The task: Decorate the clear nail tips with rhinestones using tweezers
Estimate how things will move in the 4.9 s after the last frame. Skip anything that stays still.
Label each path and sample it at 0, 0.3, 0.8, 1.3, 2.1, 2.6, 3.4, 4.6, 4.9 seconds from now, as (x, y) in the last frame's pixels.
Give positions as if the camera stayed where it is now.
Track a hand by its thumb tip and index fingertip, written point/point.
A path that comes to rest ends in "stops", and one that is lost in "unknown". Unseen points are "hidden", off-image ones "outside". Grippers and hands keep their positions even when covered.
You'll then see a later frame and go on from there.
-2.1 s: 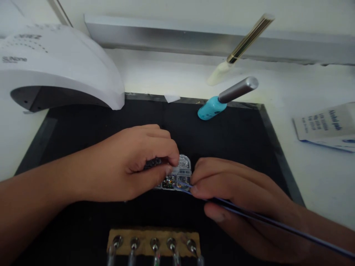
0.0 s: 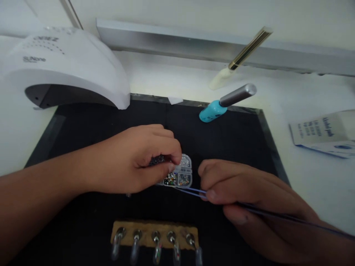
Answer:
clear rhinestone compartment box: (164, 171) (162, 172) (153, 171) (148, 172) stops
left hand: (172, 161)/(176, 170) (170, 164)/(176, 172) (164, 178)/(169, 170) unknown
right hand: (218, 206)/(208, 204) (238, 220)/(219, 215) unknown

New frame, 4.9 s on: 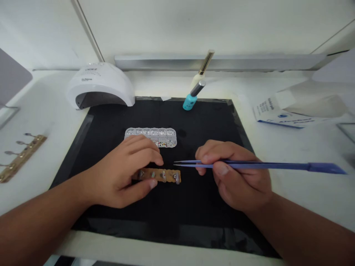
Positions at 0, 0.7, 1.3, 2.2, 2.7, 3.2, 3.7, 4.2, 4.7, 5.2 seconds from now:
long blue tweezers: (258, 166) (259, 160) (232, 143) (204, 126) (200, 129) (200, 130) (199, 130) (198, 131) (198, 127) (202, 126)
clear rhinestone compartment box: (150, 137) (149, 137) (156, 137) (161, 144) (161, 143) (161, 143) (161, 143) (161, 143) (161, 143) (157, 140)
left hand: (152, 175)/(161, 168) (134, 137)/(135, 136) (162, 140)/(166, 135) (166, 129)/(169, 133) (166, 128)/(169, 135) (166, 127)/(168, 134) (167, 127)/(169, 135) (166, 127)/(169, 134) (165, 128)/(169, 134) (162, 128)/(168, 130)
right hand: (214, 163)/(202, 165) (219, 151)/(203, 152) unknown

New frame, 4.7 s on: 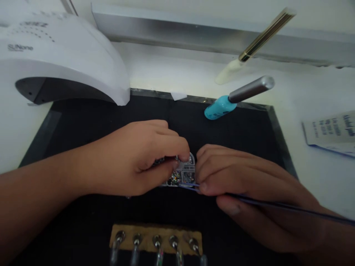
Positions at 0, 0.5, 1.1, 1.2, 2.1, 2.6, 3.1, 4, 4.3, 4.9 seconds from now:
long blue tweezers: (269, 205) (287, 211) hidden (299, 216) (279, 216) (276, 218) (273, 217) (272, 218) (272, 218) hidden
clear rhinestone compartment box: (165, 170) (157, 170) (164, 170) stops
left hand: (176, 160)/(182, 170) (170, 159)/(180, 161) (175, 160)/(183, 167) (176, 160)/(183, 169) stops

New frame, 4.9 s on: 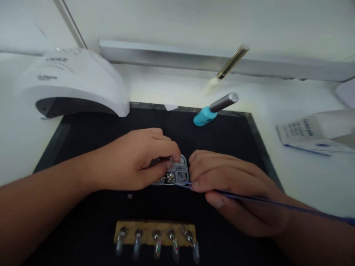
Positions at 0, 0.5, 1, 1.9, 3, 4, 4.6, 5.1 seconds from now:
gold stand with five clear nail tips: (156, 234) (156, 234) (156, 234) (158, 237) (153, 243) (157, 232) stops
clear rhinestone compartment box: (161, 170) (148, 168) stops
left hand: (170, 161)/(176, 169) (173, 171)/(174, 157) (128, 203)/(144, 191) outside (132, 254)/(152, 265) (145, 263)/outside (142, 264)/outside (144, 262)/outside

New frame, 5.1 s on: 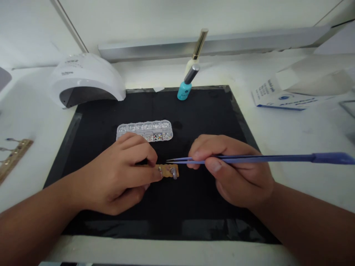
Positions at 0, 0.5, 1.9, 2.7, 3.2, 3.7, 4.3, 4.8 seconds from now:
long blue tweezers: (258, 159) (252, 161) (253, 159) (215, 148) (210, 152) (210, 156) (218, 155) (216, 176)
gold stand with five clear nail tips: (155, 171) (155, 170) (155, 171) (151, 171) (150, 179) (150, 179) (149, 179) (147, 175)
left hand: (144, 176)/(160, 181) (145, 177)/(161, 181) (142, 169)/(156, 174) (134, 178)/(142, 161) (129, 176)/(129, 179) (127, 177)/(129, 181) (128, 177)/(128, 180) (128, 183)/(131, 172)
right hand: (206, 158)/(194, 163) (199, 159)/(188, 161) (200, 158)/(190, 159) (178, 150)/(173, 155) (176, 156)/(171, 159) (175, 158)/(167, 160) (186, 159)/(176, 165) (191, 180)/(178, 182)

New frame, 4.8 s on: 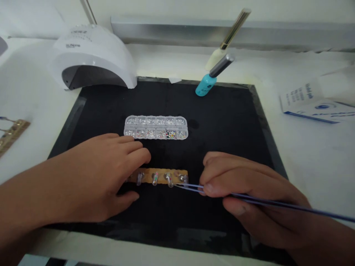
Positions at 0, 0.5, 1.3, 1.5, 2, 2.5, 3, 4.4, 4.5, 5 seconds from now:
long blue tweezers: (265, 202) (272, 204) (275, 207) (275, 207) (276, 208) (276, 210) (273, 209) (270, 210) stops
left hand: (134, 183)/(139, 172) (143, 197)/(168, 178) (150, 204)/(165, 196) (151, 204)/(163, 196) (149, 199)/(168, 189) (148, 198)/(170, 184) (148, 194)/(168, 181) (150, 178)/(149, 178) stops
right hand: (224, 199)/(205, 199) (216, 198)/(207, 201) (220, 202)/(206, 198) (223, 203)/(206, 198) (223, 206)/(205, 198) (221, 204)/(206, 201) (220, 203)/(206, 199) (221, 202)/(206, 201) (224, 205)/(207, 200) (223, 205)/(206, 200)

